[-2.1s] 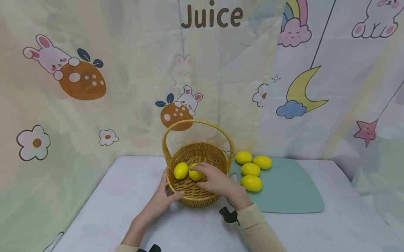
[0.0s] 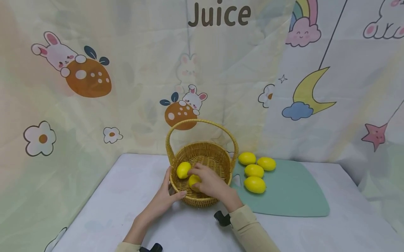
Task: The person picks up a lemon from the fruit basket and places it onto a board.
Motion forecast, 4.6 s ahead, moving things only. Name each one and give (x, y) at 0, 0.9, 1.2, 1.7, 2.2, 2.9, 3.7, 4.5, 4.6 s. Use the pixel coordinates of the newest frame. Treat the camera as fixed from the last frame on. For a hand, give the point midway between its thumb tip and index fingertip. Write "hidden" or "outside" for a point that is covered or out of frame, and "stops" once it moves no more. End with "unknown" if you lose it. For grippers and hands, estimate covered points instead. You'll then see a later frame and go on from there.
yellow lemon: (195, 183) (210, 176) (221, 171) (247, 166) (273, 170) (275, 179) (273, 175) hidden hidden
right hand: (191, 182) (209, 177) (221, 173) (245, 168) (271, 171) (275, 180) (275, 174) (252, 163) (247, 165)

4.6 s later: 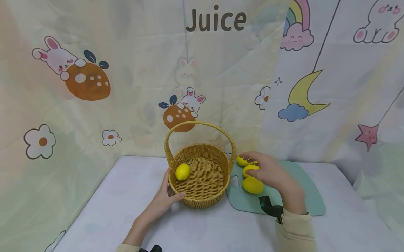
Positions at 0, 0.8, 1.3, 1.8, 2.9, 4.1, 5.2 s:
yellow lemon: (182, 172) (182, 172) (182, 172) (182, 172) (184, 185) (199, 185) (253, 179)
right hand: (245, 165) (204, 177) (194, 178) (186, 178) (185, 185) (198, 186) (252, 178)

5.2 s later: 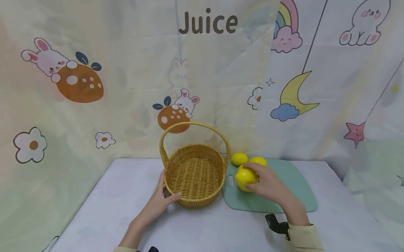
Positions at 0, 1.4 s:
yellow lemon: (247, 178) (268, 186)
right hand: (246, 177) (269, 186)

